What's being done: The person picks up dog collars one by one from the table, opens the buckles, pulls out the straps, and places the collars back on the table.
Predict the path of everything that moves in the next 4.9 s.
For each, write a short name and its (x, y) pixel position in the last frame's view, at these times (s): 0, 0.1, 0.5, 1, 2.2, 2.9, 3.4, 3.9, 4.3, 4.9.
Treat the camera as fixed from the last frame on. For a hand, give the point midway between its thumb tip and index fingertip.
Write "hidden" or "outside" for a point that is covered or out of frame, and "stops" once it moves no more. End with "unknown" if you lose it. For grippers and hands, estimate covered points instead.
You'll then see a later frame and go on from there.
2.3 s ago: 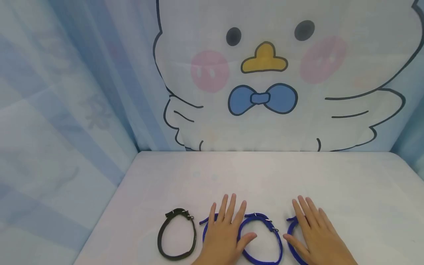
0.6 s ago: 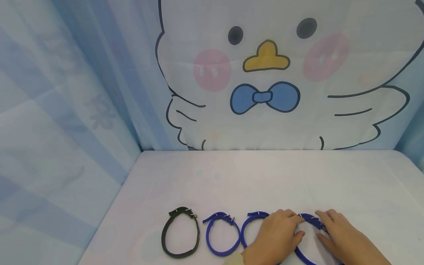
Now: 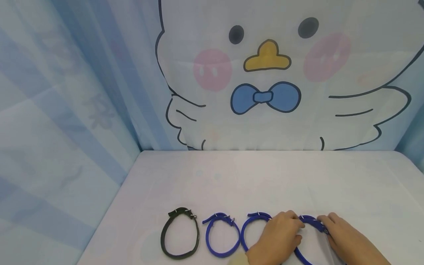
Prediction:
blue dog collar: (317, 242) (316, 242) (316, 242) (313, 237) (273, 225) (265, 222) (262, 225) (259, 223) (259, 221) (263, 221)
left hand: (303, 231) (302, 230) (300, 230) (293, 221) (255, 209) (245, 200) (249, 205) stops
right hand: (321, 229) (321, 229) (321, 229) (316, 224) (282, 212) (272, 207) (268, 208) (259, 201) (255, 200) (262, 193)

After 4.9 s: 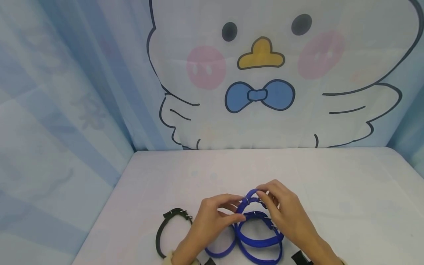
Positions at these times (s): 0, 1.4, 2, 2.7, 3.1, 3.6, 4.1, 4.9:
left hand: (246, 206) (247, 203) (251, 210) (254, 213) (256, 215) (256, 216) (257, 215) (259, 211)
right hand: (258, 192) (259, 192) (251, 199) (253, 202) (254, 198) (255, 195) stops

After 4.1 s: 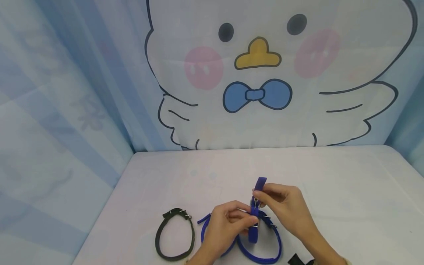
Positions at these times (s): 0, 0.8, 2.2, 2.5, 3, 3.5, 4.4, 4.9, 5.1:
left hand: (256, 213) (257, 209) (251, 199) (244, 199) (239, 198) (234, 196) (228, 191) (224, 191) (217, 188)
right hand: (254, 193) (254, 193) (254, 191) (256, 194) (259, 198) (264, 200) (271, 199) (273, 200) (275, 199)

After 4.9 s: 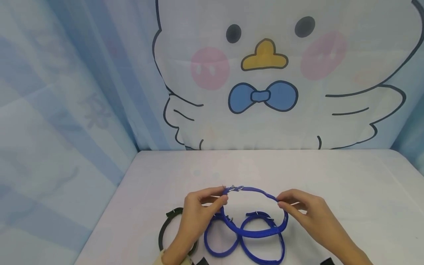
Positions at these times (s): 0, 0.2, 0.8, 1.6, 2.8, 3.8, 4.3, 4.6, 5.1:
blue dog collar: (254, 213) (252, 216) (253, 221) (261, 231) (257, 239) (249, 215) (249, 208) (242, 197) (242, 193)
left hand: (228, 191) (222, 188) (219, 187) (227, 185) (222, 181) (198, 170) (187, 167) (178, 165) (174, 166)
right hand: (277, 201) (279, 200) (288, 194) (243, 196) (230, 209) (247, 217) (265, 219) (280, 214) (293, 209)

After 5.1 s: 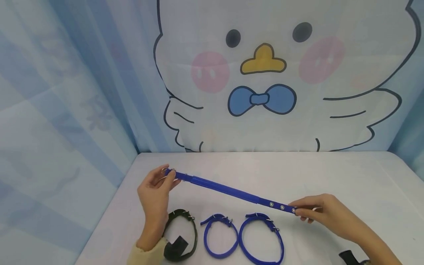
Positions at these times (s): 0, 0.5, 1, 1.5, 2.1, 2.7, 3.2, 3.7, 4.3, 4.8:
blue dog collar: (241, 194) (238, 193) (239, 189) (239, 182) (239, 172) (240, 165) (240, 164) (241, 168) stops
left hand: (174, 167) (167, 170) (169, 173) (171, 168) (175, 163) (181, 158) (184, 156) (188, 158) (189, 163) (189, 164)
right hand: (292, 210) (303, 205) (307, 197) (307, 186) (302, 174) (298, 164) (296, 163) (293, 164) (294, 169) (295, 169)

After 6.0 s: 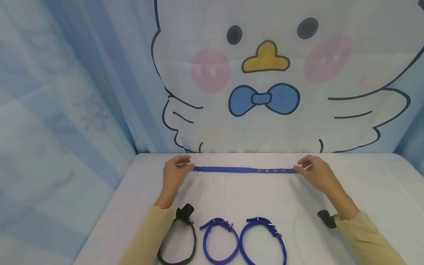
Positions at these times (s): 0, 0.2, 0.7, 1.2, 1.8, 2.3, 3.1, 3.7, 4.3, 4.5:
blue dog collar: (263, 244) (263, 244) (263, 244) (263, 244) (263, 244) (263, 244) (262, 240) (260, 236) (257, 233) (255, 231)
left hand: (194, 160) (200, 164) (216, 177) (237, 198) (252, 220) (253, 224) (250, 217) (247, 212) (245, 209) (244, 208)
right hand: (297, 166) (293, 171) (286, 186) (277, 204) (268, 224) (268, 228) (268, 222) (266, 216) (263, 212) (261, 211)

